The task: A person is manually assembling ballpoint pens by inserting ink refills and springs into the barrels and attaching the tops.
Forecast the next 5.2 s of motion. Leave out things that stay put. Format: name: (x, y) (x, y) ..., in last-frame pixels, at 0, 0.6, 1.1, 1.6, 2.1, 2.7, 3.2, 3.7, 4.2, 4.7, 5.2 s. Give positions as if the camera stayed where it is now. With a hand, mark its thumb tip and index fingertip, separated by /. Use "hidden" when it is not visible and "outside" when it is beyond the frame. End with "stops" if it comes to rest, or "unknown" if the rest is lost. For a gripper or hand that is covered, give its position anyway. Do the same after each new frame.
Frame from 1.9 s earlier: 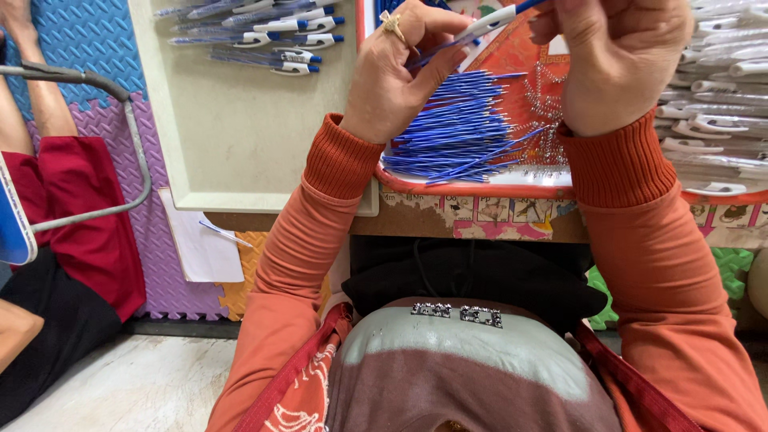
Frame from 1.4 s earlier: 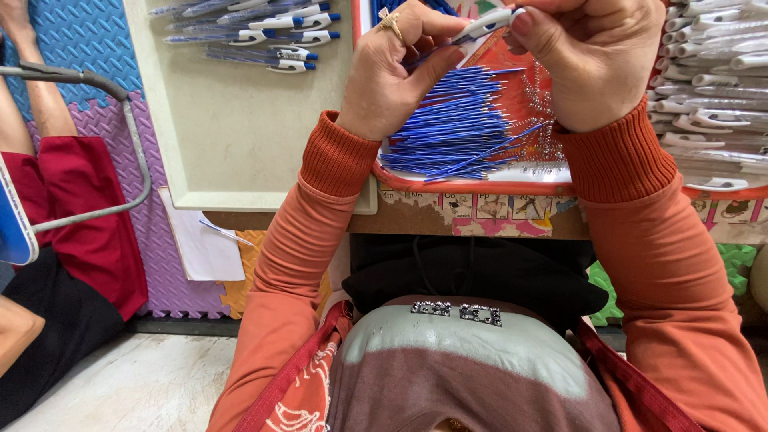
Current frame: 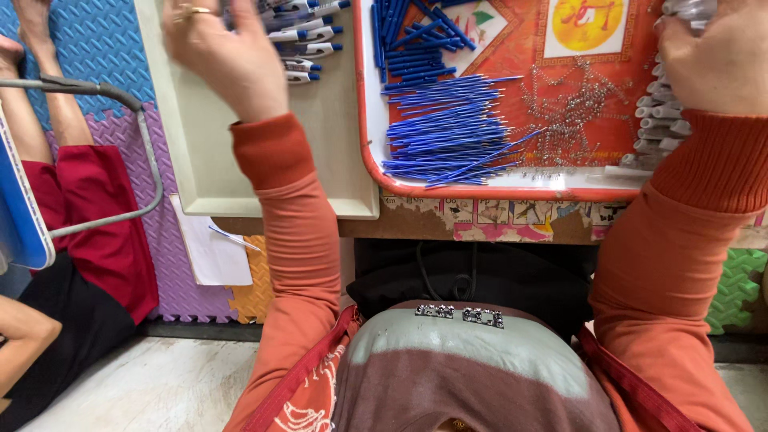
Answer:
clear pen with white clip: hidden hidden (489, 51) (422, 15) (446, 21) (476, 47) (420, 32) (428, 33) (431, 25) (501, 16) (475, 30)
small metal spring: hidden hidden hidden hidden hidden hidden (512, 51) (488, 61) hidden hidden hidden
left hand: outside/(225, 14) (254, 0)/outside (463, 61)/(480, 27) (422, 34)/(425, 1) (435, 41)/(446, 12) (453, 65)/(469, 38) (409, 29)/outside (387, 22)/outside (396, 25)/outside (433, 47)/(443, 29) (455, 62)/(463, 27)
right hand: (676, 14)/(701, 14) outside (506, 45)/(523, 42) (568, 25)/(574, 30) (547, 72)/(555, 66) (553, 23)/(567, 18) (517, 47)/(534, 39) (491, 57)/(505, 47) (487, 55)/(518, 53) outside (543, 2)/(543, 13)

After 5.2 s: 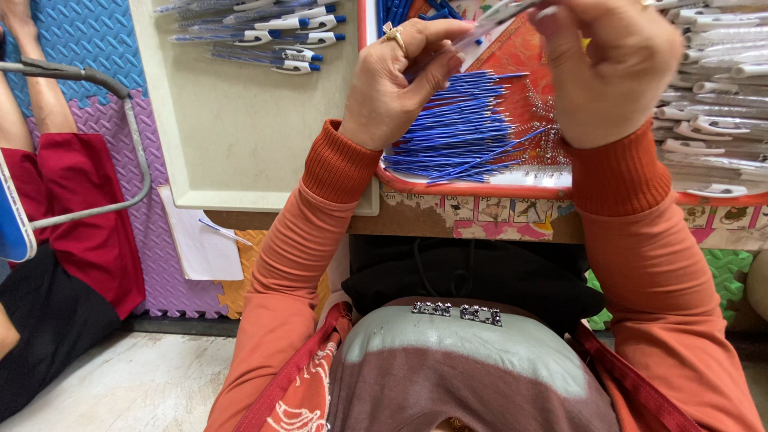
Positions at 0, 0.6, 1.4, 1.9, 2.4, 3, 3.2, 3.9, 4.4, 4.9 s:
clear pen with white clip: (478, 29) (417, 13) (436, 15) (464, 50) (466, 49) (452, 35) (447, 30) (430, 12) (451, 24) (468, 44)
thin blue ink refill: hidden hidden (517, 75) (522, 49) (529, 18) hidden hidden hidden hidden hidden
blue pen plunger top: hidden hidden hidden hidden hidden hidden hidden (466, 35) (462, 48) (534, 12)
left hand: (457, 61)/(466, 26) (423, 37)/(420, 11) (439, 39)/(435, 7) (465, 62)/(470, 33) (467, 62)/(472, 33) (425, 30)/(423, 17) (430, 37)/(427, 19) (434, 41)/(431, 11) (452, 54)/(456, 17) (462, 68)/(473, 30)
right hand: (547, 3)/(547, 15) (460, 84)/(470, 87) (530, 23)/(537, 35) unknown

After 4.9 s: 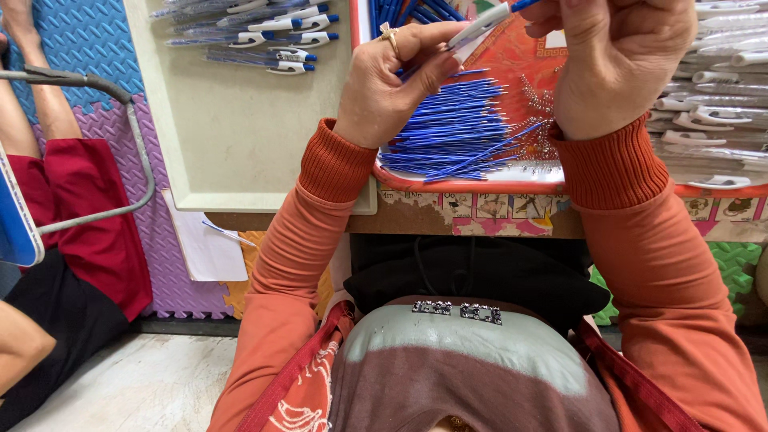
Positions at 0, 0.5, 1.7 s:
right hand: outside outside (511, 8)/(512, 14)

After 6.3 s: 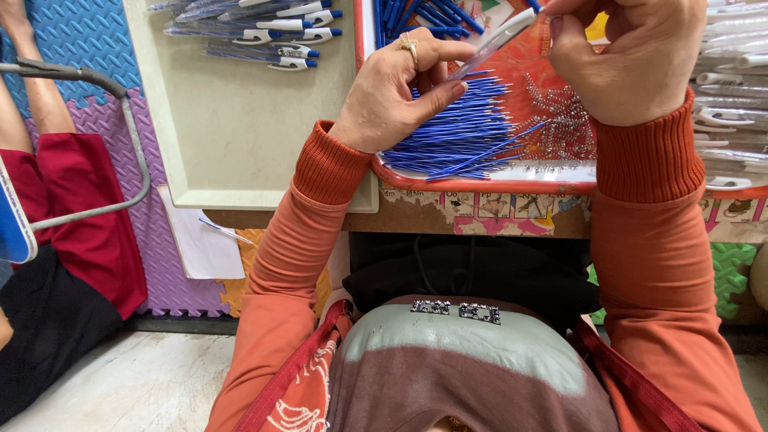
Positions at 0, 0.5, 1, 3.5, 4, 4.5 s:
clear pen with white clip: (482, 52) (483, 52) (458, 29) (452, 37) (445, 30) (445, 29)
left hand: (465, 84)/(473, 56) (465, 83)/(473, 53) (451, 62)/(456, 23) (448, 64)/(450, 29) (443, 53)/(445, 20) (443, 53)/(444, 18)
right hand: (568, 13)/(548, 16) (549, 12)/(566, 19) outside (528, 54)/(533, 56) (507, 18)/(538, 27) (515, 8)/(556, 34)

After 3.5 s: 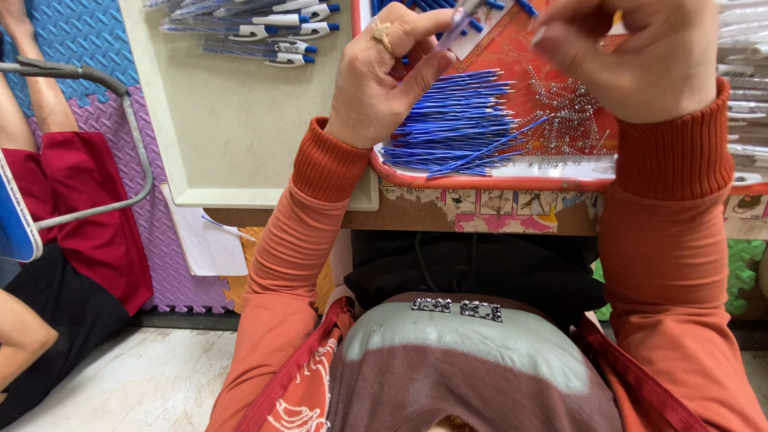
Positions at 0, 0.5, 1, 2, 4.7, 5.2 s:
clear pen with white clip: (454, 29) (446, 22) (446, 21) (453, 18) (476, 38) (477, 40)
blue pen plunger top: hidden hidden (532, 5) (548, 35) hidden hidden
left hand: (450, 57)/(452, 20) (445, 46)/(447, 11) (445, 45)/(446, 9) (448, 50)/(449, 9) (459, 66)/(467, 31) (458, 69)/(467, 35)
right hand: (533, 46)/(538, 47) (511, 9)/(543, 17) outside/(563, 24) outside/(602, 5) unknown

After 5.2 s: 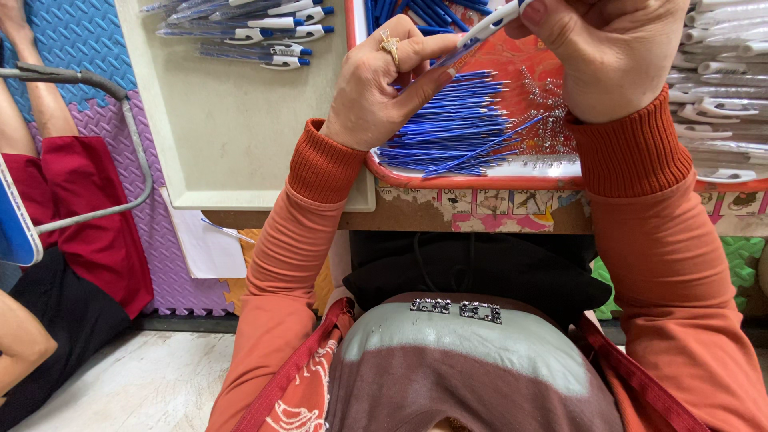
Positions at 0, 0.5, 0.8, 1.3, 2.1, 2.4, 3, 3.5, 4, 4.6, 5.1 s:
clear pen with white clip: (468, 42) (467, 45) (468, 46) (414, 4) hidden hidden hidden hidden hidden hidden hidden
clear pen with white clip: hidden hidden hidden hidden hidden outside outside (413, 5) (412, 9) (416, 4) (427, 16)
small metal spring: hidden hidden hidden hidden hidden hidden hidden (489, 34) hidden hidden outside
left hand: (450, 71)/(458, 37) (449, 72)/(458, 41) (450, 72)/(458, 40) (394, 25)/outside outside outside (382, 21)/outside (403, 32)/outside (406, 34)/outside (406, 35)/outside (405, 42)/(419, 4)
right hand: outside/(533, 19) (517, 13)/(528, 3) (520, 12)/(530, 4) outside/(733, 28) unknown

